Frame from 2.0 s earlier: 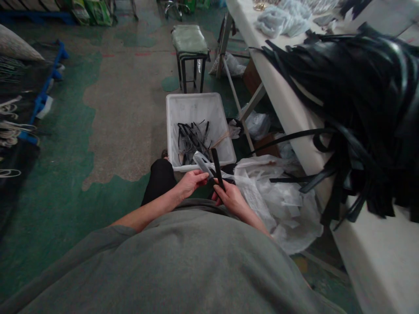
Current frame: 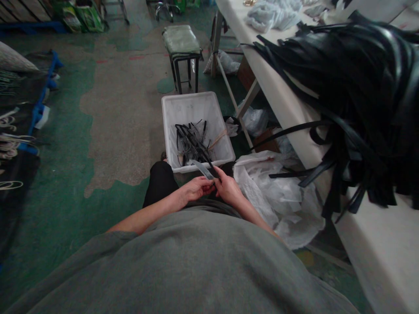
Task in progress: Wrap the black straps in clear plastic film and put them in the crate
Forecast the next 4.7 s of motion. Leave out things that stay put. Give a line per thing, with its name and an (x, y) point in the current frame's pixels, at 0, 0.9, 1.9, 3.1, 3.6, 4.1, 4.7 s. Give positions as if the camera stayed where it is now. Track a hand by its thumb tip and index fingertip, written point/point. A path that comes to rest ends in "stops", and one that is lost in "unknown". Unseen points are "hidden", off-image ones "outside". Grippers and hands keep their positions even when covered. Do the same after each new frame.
black strap: (209, 176) (218, 168) (206, 185) (221, 176) (214, 195) (204, 138) hidden
clear plastic film sleeve: (202, 169) (208, 166) (203, 180) (215, 195) (194, 190) (205, 144) hidden
black strap: (213, 167) (230, 160) (235, 196) (241, 164) (259, 181) (215, 178) (230, 201)
left hand: (210, 180)/(207, 178) (209, 172)/(207, 170) (181, 131)/(191, 131) (220, 185)/(220, 188) (187, 163)/(190, 164) (196, 115)/(200, 119) (256, 182)/(255, 182)
right hand: (216, 183)/(213, 170) (226, 171)/(220, 163) (226, 206)/(222, 206) (228, 171)/(219, 169) (246, 188)/(238, 184) (218, 187)/(213, 174) (234, 208)/(226, 199)

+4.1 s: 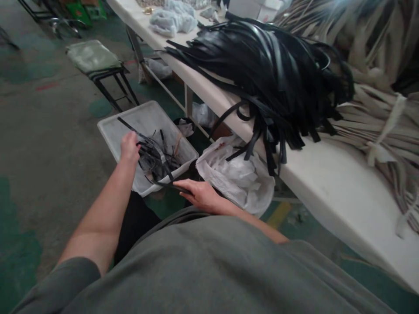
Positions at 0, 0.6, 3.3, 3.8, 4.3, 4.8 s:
black strap: (174, 186) (197, 200) hidden hidden (154, 150) (141, 129)
clear plastic film sleeve: hidden hidden hidden hidden (156, 157) (160, 172)
left hand: (136, 131)/(142, 134) (219, 169)/(218, 170) unknown
right hand: (180, 194)/(171, 184) (201, 205)/(193, 200) unknown

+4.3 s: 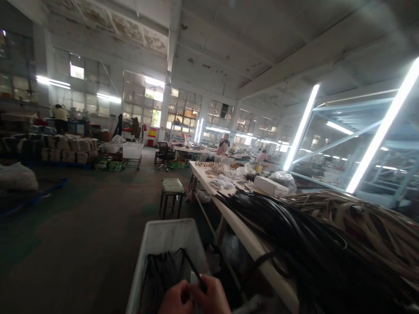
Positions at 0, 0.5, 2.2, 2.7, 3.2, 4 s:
black strap: (194, 270) (195, 246) hidden hidden hidden (197, 279)
clear plastic film sleeve: (194, 279) (191, 304) hidden hidden (170, 220) (180, 253)
left hand: (201, 301)/(200, 301) (192, 308)/(193, 306) unknown
right hand: (191, 287)/(192, 294) (194, 256)/(197, 266) unknown

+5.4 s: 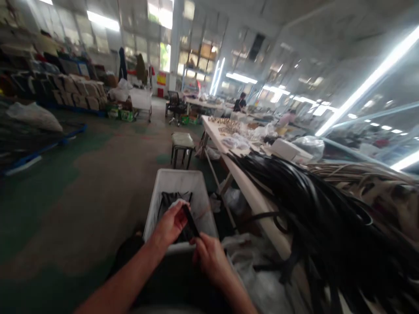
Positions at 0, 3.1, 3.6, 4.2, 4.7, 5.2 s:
black strap: hidden (196, 243) (195, 248) (205, 261) (203, 263) (200, 258)
clear plastic film sleeve: (178, 204) (171, 223) (170, 226) (181, 236) (178, 247) (195, 243)
left hand: (182, 205)/(182, 204) (185, 228)/(178, 232) (185, 232)/(177, 236) (197, 250)/(190, 253) (197, 248)/(191, 253) (191, 232)/(199, 232)

